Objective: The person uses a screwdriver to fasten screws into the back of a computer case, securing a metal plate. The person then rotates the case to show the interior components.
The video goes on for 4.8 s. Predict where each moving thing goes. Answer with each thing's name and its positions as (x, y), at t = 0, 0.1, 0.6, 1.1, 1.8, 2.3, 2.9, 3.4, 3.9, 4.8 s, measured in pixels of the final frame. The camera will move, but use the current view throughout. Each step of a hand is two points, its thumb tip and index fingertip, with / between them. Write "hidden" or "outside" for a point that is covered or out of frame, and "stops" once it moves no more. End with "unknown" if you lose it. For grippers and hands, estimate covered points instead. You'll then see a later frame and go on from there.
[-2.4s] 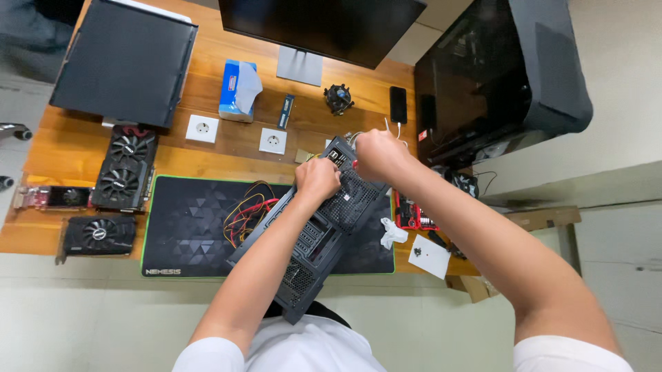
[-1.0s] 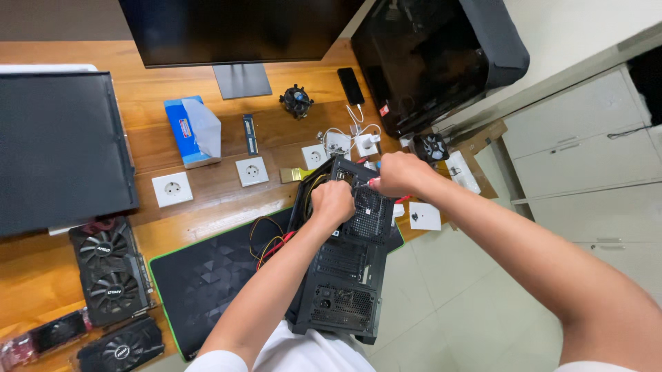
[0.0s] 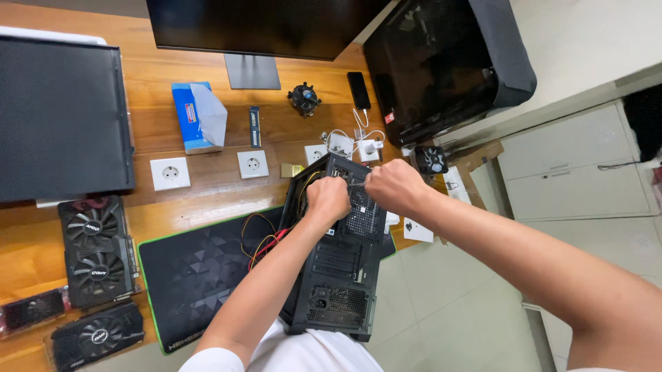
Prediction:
right hand: (379, 185)/(380, 186) (370, 185)/(383, 186) (390, 187)/(388, 184) (381, 182)/(375, 179) (378, 184)/(382, 189) (375, 175)/(375, 175) (379, 176)/(376, 176) (367, 196)/(378, 175) (364, 179)/(374, 183) (379, 183)/(375, 180)

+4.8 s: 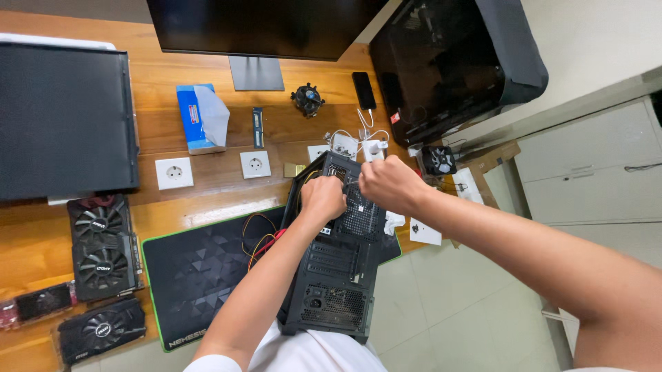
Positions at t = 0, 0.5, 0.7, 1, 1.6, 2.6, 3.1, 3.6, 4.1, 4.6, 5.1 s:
right hand: (376, 183)/(372, 180) (363, 182)/(372, 163) (375, 177)/(371, 176) (373, 182)/(376, 183) (373, 184)/(378, 185) (374, 180)/(371, 176) (358, 182)/(369, 169) (365, 171)/(371, 181) (365, 176)/(377, 178) (375, 183)/(379, 185) (367, 180)/(368, 183)

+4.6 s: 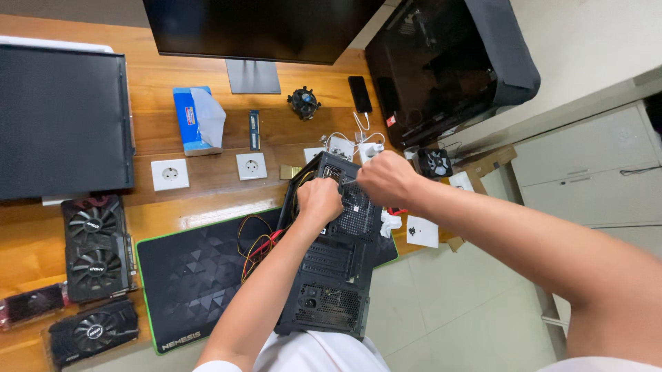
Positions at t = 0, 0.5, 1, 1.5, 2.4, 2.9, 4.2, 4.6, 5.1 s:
red-handled screwdriver: (356, 182) (348, 182) (353, 180) (350, 181) (353, 181) (349, 181) (407, 336) (416, 323) (433, 257)
open black computer case: (327, 248) (328, 247) (328, 246) (327, 245) (328, 244) (329, 243) (338, 249) (358, 250) (364, 247)
left hand: (337, 198)/(333, 196) (337, 196)/(333, 195) (337, 195)/(333, 196) (337, 197)/(334, 196) (336, 195)/(333, 195) (338, 189)/(331, 191) (347, 182)/(334, 188) (378, 229)/(380, 205) (401, 261)/(411, 251)
right hand: (371, 182)/(375, 185) (364, 180)/(364, 183) (358, 186)/(354, 179) (366, 181)/(368, 186) (362, 179)/(369, 181) (364, 183)/(371, 187) (410, 335)/(402, 328) (406, 312)/(408, 326) (424, 252)/(423, 255)

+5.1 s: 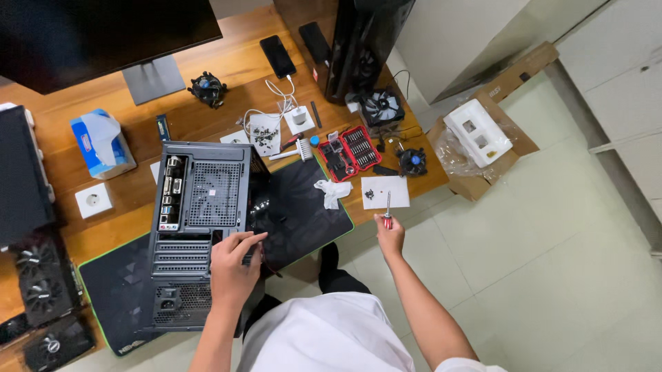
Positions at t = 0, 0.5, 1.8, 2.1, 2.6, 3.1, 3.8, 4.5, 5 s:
red-handled screwdriver: (388, 219) (374, 199) (374, 191) (369, 189) (285, 172) (261, 163) (251, 171) (242, 161) (253, 165)
open black computer case: (202, 238) (207, 232) (200, 231) (192, 233) (180, 244) (181, 242) stops
left hand: (257, 244)/(263, 230) (251, 233)/(263, 238) (250, 244)/(260, 241) (246, 245)/(255, 242) (215, 211)/(219, 197) (216, 188)/(219, 176) (224, 185)/(224, 174) (225, 182)/(227, 173) (227, 180)/(227, 177)
right hand: (375, 216)/(377, 219) (365, 201)/(368, 201) (369, 190)/(372, 197) (353, 191)/(356, 191) (263, 178)/(266, 174) (239, 172)/(244, 168) (236, 177)/(232, 170) (243, 177)/(232, 156) (264, 172)/(258, 158)

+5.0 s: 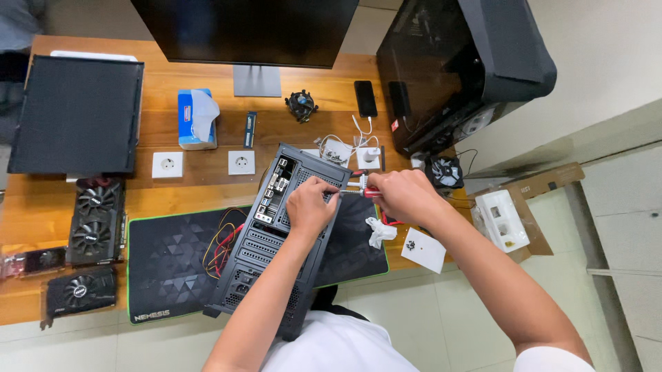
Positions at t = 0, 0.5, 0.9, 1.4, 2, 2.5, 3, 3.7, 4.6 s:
red-handled screwdriver: (369, 192) (363, 188) (363, 187) (362, 187) (341, 187) (341, 188) (343, 186) (344, 179) (354, 181)
left hand: (336, 196)/(336, 194) (336, 195)/(338, 193) (336, 195)/(337, 192) (337, 196)/(338, 194) (334, 197)/(338, 191) (333, 195)/(338, 190) (332, 195)/(337, 192) (348, 182)/(352, 175) (362, 191)/(362, 188)
right hand: (378, 202)/(375, 188) (377, 196)/(367, 182) (376, 192)/(364, 179) (376, 191)/(363, 183) (353, 179)/(354, 192) (357, 179)/(359, 189) (351, 174)/(350, 174) (353, 182)/(356, 170) (359, 182)/(366, 176)

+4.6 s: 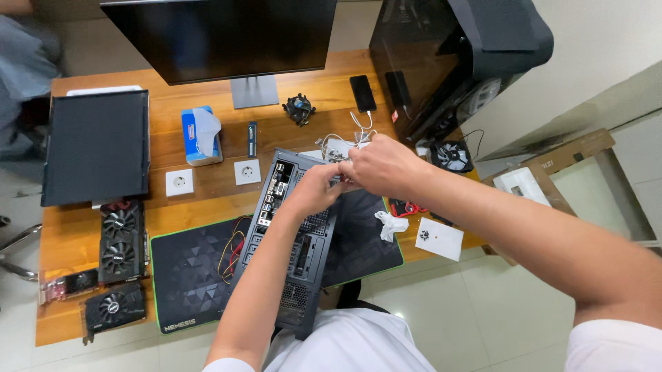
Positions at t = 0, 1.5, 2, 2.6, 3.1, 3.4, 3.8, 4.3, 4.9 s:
left hand: (353, 187)/(352, 183) (346, 190)/(350, 180) (300, 175)/(312, 167) (302, 177)/(311, 171) (304, 180)/(312, 173) (303, 180)/(311, 173) (302, 181)/(310, 174) (304, 180)/(311, 173) (342, 187)/(344, 179)
right hand: (349, 177)/(356, 171) (354, 181)/(362, 181) (360, 196)/(367, 179) (356, 195)/(359, 176) (354, 191)/(365, 193) (349, 183)/(354, 184) (356, 192)/(358, 180) (356, 166)/(367, 173) (353, 187)/(358, 179)

